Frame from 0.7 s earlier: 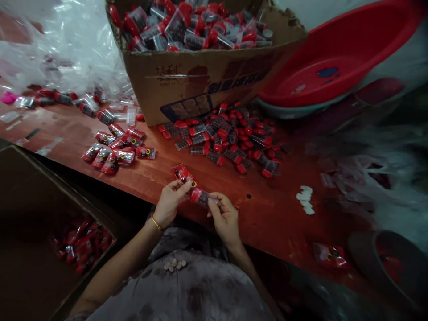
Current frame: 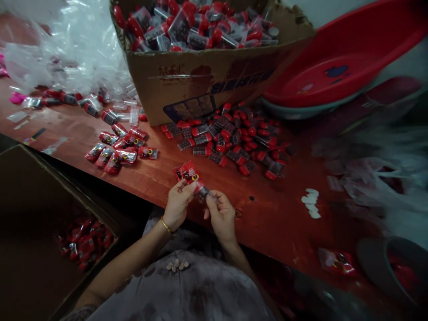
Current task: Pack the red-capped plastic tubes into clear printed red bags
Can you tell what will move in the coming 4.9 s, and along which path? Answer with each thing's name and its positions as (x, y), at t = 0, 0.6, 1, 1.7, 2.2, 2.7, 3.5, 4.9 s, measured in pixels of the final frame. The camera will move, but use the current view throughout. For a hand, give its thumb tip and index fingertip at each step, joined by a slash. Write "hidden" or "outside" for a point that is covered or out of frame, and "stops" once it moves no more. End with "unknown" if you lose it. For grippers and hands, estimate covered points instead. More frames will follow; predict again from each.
red-capped plastic tube: (203, 193) (202, 190) (200, 187) (191, 180) (139, 161) stops
clear printed red bag: (191, 177) (195, 180) (194, 181) (190, 180) (139, 161) stops
red-capped plastic tube: hidden hidden hidden hidden (250, 177) (238, 178) (246, 185) (247, 186)
clear printed red bag: hidden hidden hidden hidden hidden hidden (198, 166) (195, 174)
left hand: (199, 183)/(195, 181) (203, 188)/(200, 187) (203, 185)/(202, 186) (202, 187)/(203, 191) (136, 155)/(151, 155) (185, 179)/(186, 173) (191, 173)/(187, 162) (200, 173)/(196, 174)
right hand: (207, 196)/(207, 197) (209, 196)/(207, 197) (208, 196)/(207, 196) (196, 195)/(201, 195) (248, 181)/(251, 176) (236, 178)/(237, 171) (201, 173)/(196, 184) (251, 187)/(243, 173)

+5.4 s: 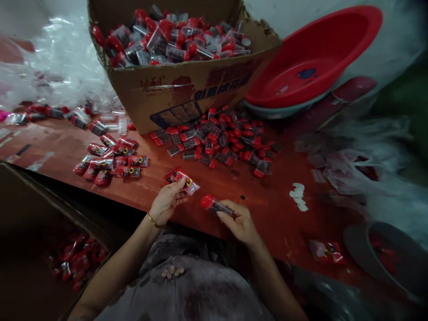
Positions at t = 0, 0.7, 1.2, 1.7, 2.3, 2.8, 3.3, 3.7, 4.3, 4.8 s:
red-capped plastic tube: (215, 205) (203, 200) (198, 194) (193, 193) (187, 188) (182, 186) (118, 158) hidden hidden hidden
clear printed red bag: (187, 183) (188, 186) (187, 179) (183, 181) (180, 178) (182, 185) (118, 158) hidden hidden hidden
red-capped plastic tube: hidden hidden hidden hidden hidden hidden (259, 162) (231, 191) stops
clear printed red bag: hidden hidden hidden hidden hidden hidden hidden hidden (186, 171) (197, 175)
stack of printed red bags: (173, 177) (173, 177) (173, 177) (173, 177) (173, 177) (173, 177) (173, 177) (179, 179) (178, 177) (185, 179)
left hand: (187, 178)/(186, 184) (197, 193)/(193, 188) (193, 191)/(194, 189) (193, 188)/(196, 189) (187, 184)/(192, 190) (190, 190)/(196, 197) (112, 155)/(127, 154) (182, 180)/(181, 173) (182, 183)/(181, 170) (179, 176)/(179, 175)
right hand: (217, 211)/(214, 213) (205, 203)/(207, 210) (198, 198)/(196, 203) (192, 199)/(189, 203) (191, 201)/(187, 208) (185, 199)/(191, 206) (257, 169)/(256, 162) (226, 190)/(231, 182) (186, 176)/(184, 182) (197, 175)/(193, 184)

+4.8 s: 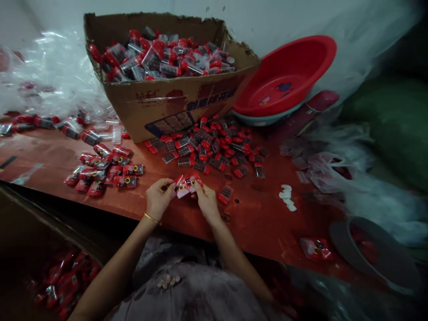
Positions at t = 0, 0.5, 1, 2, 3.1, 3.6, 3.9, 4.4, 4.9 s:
red-capped plastic tube: (225, 193) (225, 193) (225, 193) (223, 202) (203, 203) (195, 203) (184, 195) (147, 178) (139, 170)
clear printed red bag: (193, 182) (202, 176) (188, 185) (187, 189) (187, 189) (181, 193) (176, 190) (147, 178) (139, 170)
stack of printed red bags: (181, 186) (179, 188) (169, 186) (169, 186) (169, 186) (169, 186) (169, 186) (169, 186) (175, 190)
left hand: (176, 183)/(175, 182) (180, 180)/(178, 170) (193, 188)/(190, 185) (186, 184)/(184, 189) (195, 196)/(187, 191) (193, 194)/(189, 194) (189, 192)/(188, 194) (152, 180)/(155, 181) (175, 185)/(174, 179)
right hand: (193, 182)/(189, 190) (205, 179)/(202, 187) (194, 189)/(190, 195) (222, 208)/(223, 200) (201, 208)/(202, 197) (193, 206)/(193, 197) (194, 205)/(194, 196) (191, 184)/(192, 183) (221, 188)/(225, 180)

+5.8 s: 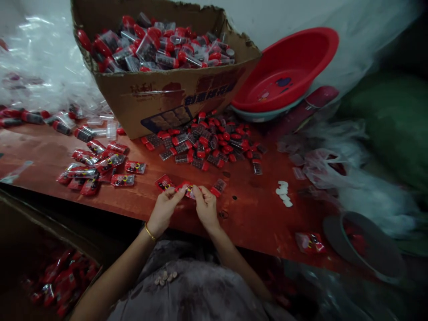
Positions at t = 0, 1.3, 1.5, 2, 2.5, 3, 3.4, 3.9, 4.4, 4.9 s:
red-capped plastic tube: (218, 188) (209, 206) (204, 206) (201, 203) (198, 201) (192, 199) (185, 200) (179, 197) (171, 195) (170, 189)
clear printed red bag: (188, 190) (183, 190) (183, 192) (183, 193) (178, 188) (176, 184) (170, 188) (169, 185) (163, 182) (163, 181)
left hand: (186, 189)/(186, 187) (181, 187)/(181, 192) (183, 188)/(183, 192) (184, 189)/(182, 193) (188, 192)/(185, 191) (182, 191)/(185, 194) (184, 189)/(185, 188) (182, 187)/(185, 187) (171, 184)/(176, 183) (168, 189)/(178, 188)
right hand: (193, 187)/(191, 196) (211, 213)/(210, 202) (207, 211)/(206, 201) (205, 210)/(204, 199) (195, 207)/(198, 196) (188, 203)/(191, 196) (185, 204)/(187, 196) (182, 207)/(181, 197) (176, 203)/(175, 199) (175, 197)/(174, 193)

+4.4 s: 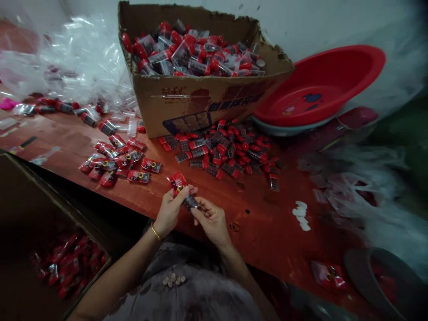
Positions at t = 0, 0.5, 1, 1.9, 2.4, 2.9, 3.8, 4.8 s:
red-capped plastic tube: (188, 198) (188, 192) (174, 184) (136, 166) stops
clear printed red bag: (180, 184) (181, 183) (172, 183) (136, 166) stops
stack of printed red bags: (173, 182) (173, 182) (175, 184) (180, 187) (179, 188) (178, 187) (178, 181) (178, 187)
left hand: (190, 188)/(193, 187) (186, 192)/(195, 192) (178, 183)/(185, 188) (181, 188)/(181, 184) (175, 187)/(177, 178) (176, 188)/(175, 176) (180, 189)/(180, 183) (188, 184)/(186, 188)
right hand: (192, 207)/(190, 203) (191, 201)/(190, 197) (177, 189)/(187, 194) (210, 198)/(211, 191) (181, 188)/(185, 187) (186, 186)/(185, 184) (195, 175)/(191, 182) (204, 187)/(201, 190)

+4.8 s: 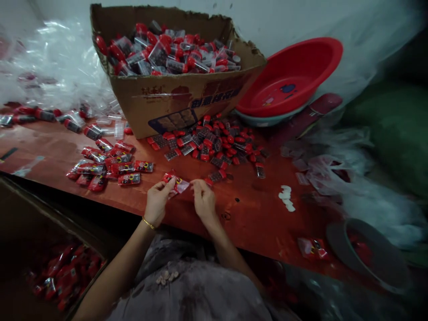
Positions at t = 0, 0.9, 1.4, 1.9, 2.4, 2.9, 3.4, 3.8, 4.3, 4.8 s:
red-capped plastic tube: (208, 184) (204, 207) (194, 201) (193, 197) (186, 197) (181, 193) (177, 189) (165, 185) hidden hidden
clear printed red bag: (180, 185) (184, 188) (177, 184) (178, 185) (174, 187) (174, 184) (175, 185) (166, 185) hidden hidden
left hand: (176, 179)/(175, 184) (180, 185)/(182, 188) (184, 190)/(185, 188) (187, 191)/(187, 192) (186, 190)/(188, 191) (184, 192)/(191, 192) (181, 189)/(187, 195) (169, 181)/(172, 186) (95, 158)/(109, 156) (176, 189)/(178, 181)
right hand: (193, 182)/(191, 185) (217, 207)/(207, 207) (206, 201)/(198, 204) (201, 198)/(195, 197) (195, 203)/(190, 199) (190, 197)/(184, 195) (186, 196)/(182, 198) (183, 192)/(184, 202) (214, 175)/(225, 171) (204, 175)/(209, 169)

